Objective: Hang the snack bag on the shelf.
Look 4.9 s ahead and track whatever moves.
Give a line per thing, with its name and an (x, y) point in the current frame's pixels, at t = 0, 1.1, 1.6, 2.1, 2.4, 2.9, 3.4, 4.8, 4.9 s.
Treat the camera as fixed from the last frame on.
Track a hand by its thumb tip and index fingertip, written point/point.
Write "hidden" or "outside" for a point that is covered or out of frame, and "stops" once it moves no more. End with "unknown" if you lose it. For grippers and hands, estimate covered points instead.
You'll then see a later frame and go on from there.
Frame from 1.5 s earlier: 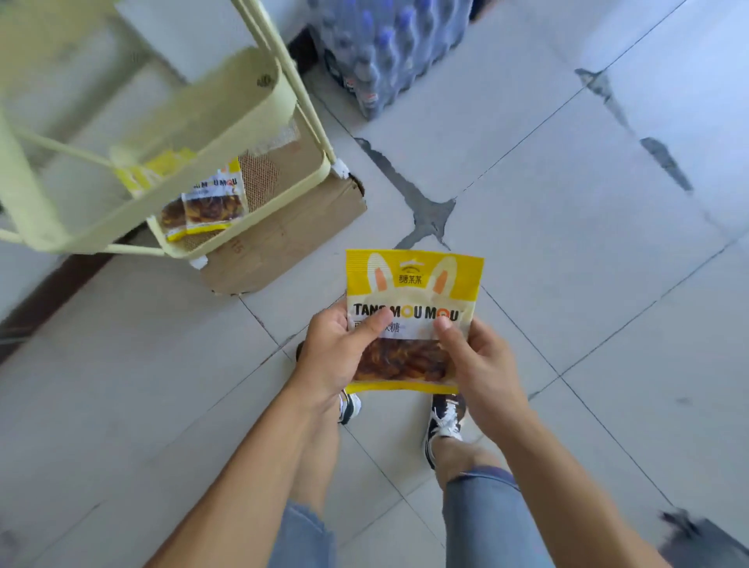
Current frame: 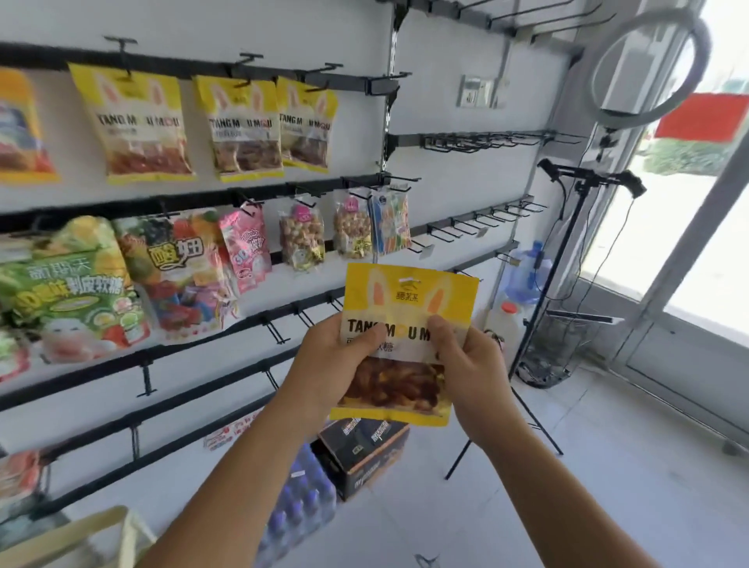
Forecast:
yellow gummy candy bag: (400, 343) (371, 170) (339, 120) (342, 115) (340, 116) (338, 116) (335, 120) (318, 119) (318, 119)
left hand: (381, 325)/(388, 323) (348, 147)/(357, 153) (313, 119)/(300, 111) (322, 110)/(309, 73) (316, 106)/(306, 78) (315, 104)/(304, 80) (315, 110)/(304, 79) (311, 139)/(286, 96) (312, 139)/(285, 94)
right hand: (432, 314)/(421, 350) (381, 134)/(371, 157) (349, 85)/(345, 115) (347, 89)/(341, 107) (343, 88)/(339, 104) (342, 87)/(342, 100) (341, 84)/(339, 106) (338, 110)/(333, 122) (336, 112)/(332, 127)

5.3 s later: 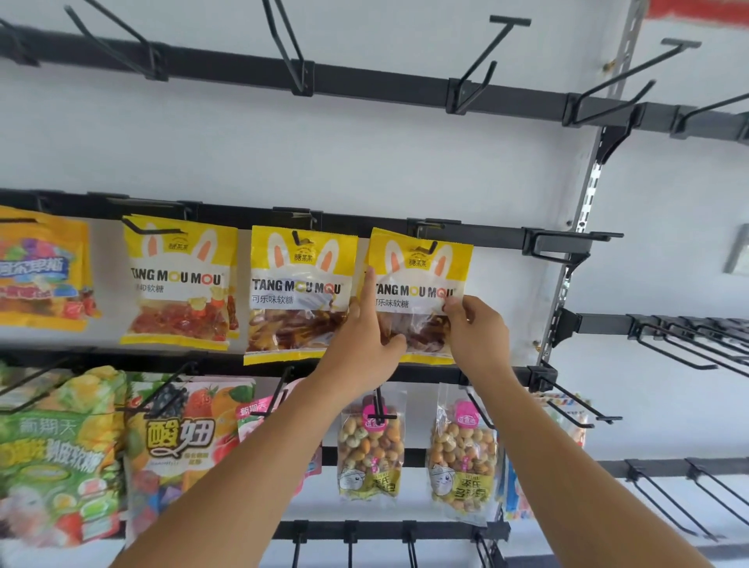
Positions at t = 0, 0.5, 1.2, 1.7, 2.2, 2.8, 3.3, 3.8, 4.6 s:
left hand: (404, 332)/(370, 263) (403, 338)/(361, 268) (393, 389)/(369, 297) outside unknown
right hand: (458, 297)/(447, 306) (454, 299)/(446, 300) (453, 350)/(457, 320) outside/(264, 565) unknown

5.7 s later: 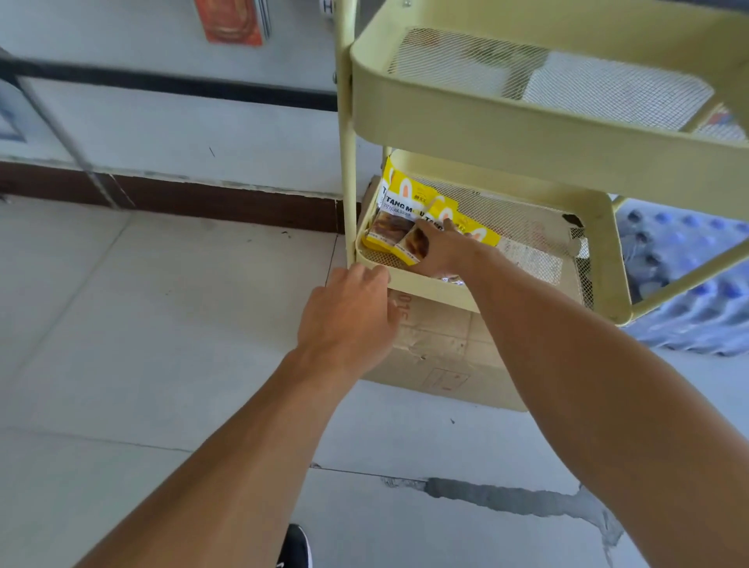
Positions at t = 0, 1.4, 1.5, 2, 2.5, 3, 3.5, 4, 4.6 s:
yellow gummy candy bag: (451, 237) (459, 350) (462, 357) (536, 459) hidden hidden hidden hidden hidden
left hand: (392, 290)/(386, 276) (443, 316)/(453, 315) (450, 323)/(461, 320) (521, 415)/(524, 416) outside unknown
right hand: (404, 268)/(418, 215) (461, 409)/(461, 371) (509, 381)/(521, 345) (566, 449)/(554, 435) unknown

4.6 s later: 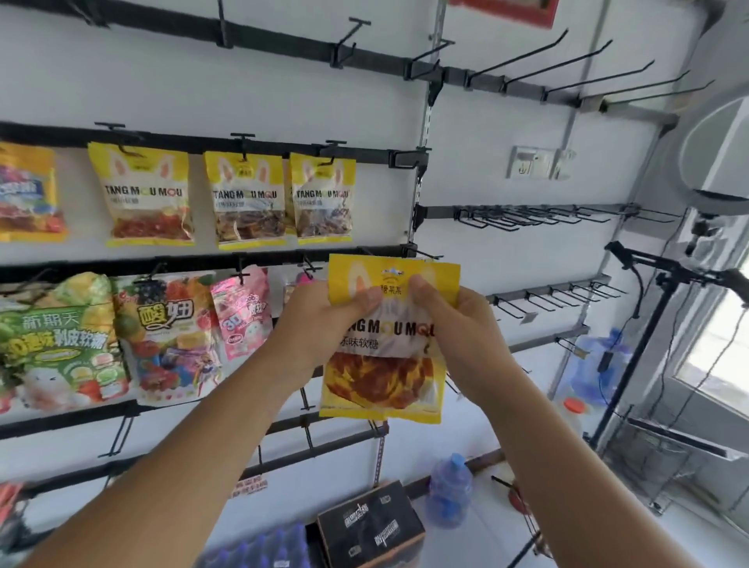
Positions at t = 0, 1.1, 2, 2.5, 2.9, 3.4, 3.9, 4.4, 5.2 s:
yellow gummy candy bag: (387, 337) (423, 208) (408, 197) (398, 194) (399, 195) (409, 192) (409, 192) hidden hidden
left hand: (385, 285)/(378, 304) (402, 165)/(406, 190) (388, 163)/(392, 182) (379, 160)/(376, 180) (381, 166)/(368, 180) (399, 211)/(386, 182) (340, 291)/(322, 262) outside outside
right hand: (413, 278)/(399, 301) (433, 168)/(430, 193) (413, 163)/(417, 187) (406, 164)/(404, 181) (409, 167)/(406, 175) (416, 200)/(423, 177) (362, 282)/(359, 248) (127, 543)/(99, 491) outside

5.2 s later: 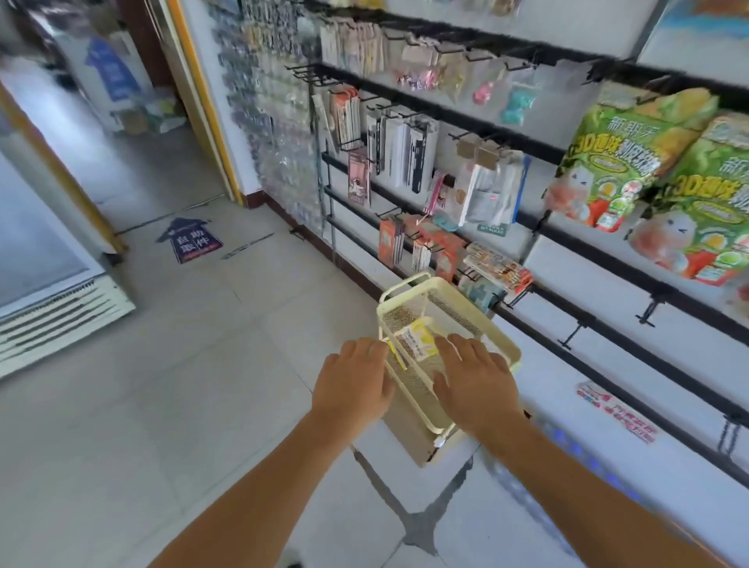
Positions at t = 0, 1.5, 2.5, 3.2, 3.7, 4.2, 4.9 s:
yellow gummy candy bag: (415, 340) (415, 340) (415, 340) (413, 348) (416, 350) (415, 354) (381, 382)
left hand: (387, 368)/(384, 344) (330, 323)/(339, 323) (369, 360)/(374, 355) (366, 358)/(372, 352) (368, 358)/(374, 351) (367, 357)/(373, 352) (374, 369)/(377, 372)
right hand: (439, 393)/(442, 352) (333, 347)/(354, 345) (370, 378)/(385, 375) (386, 355)/(405, 342) (389, 355)/(405, 340) (401, 358)/(405, 343) (357, 400)/(364, 380)

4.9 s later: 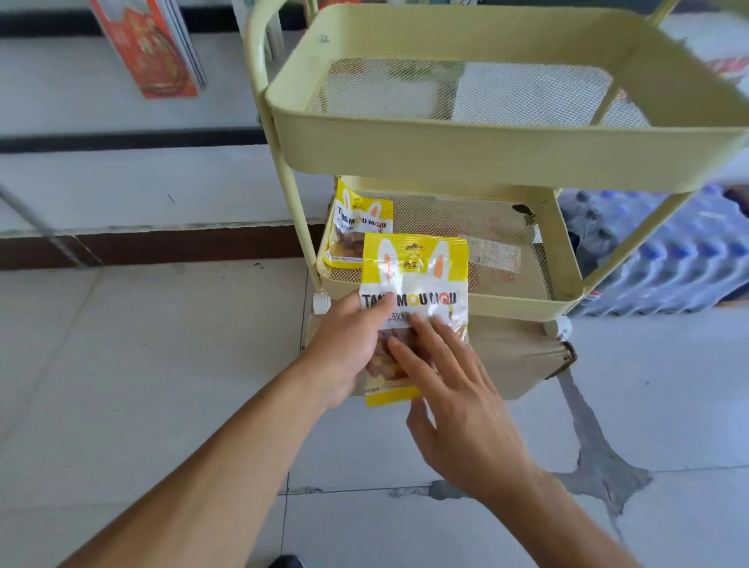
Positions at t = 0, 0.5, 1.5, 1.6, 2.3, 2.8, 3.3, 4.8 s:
yellow gummy candy bag: (414, 316) (472, 391) hidden hidden hidden hidden hidden hidden
left hand: (394, 294)/(404, 296) (465, 339)/(483, 370) unknown
right hand: (424, 401)/(397, 341) (539, 384)/(504, 375) unknown

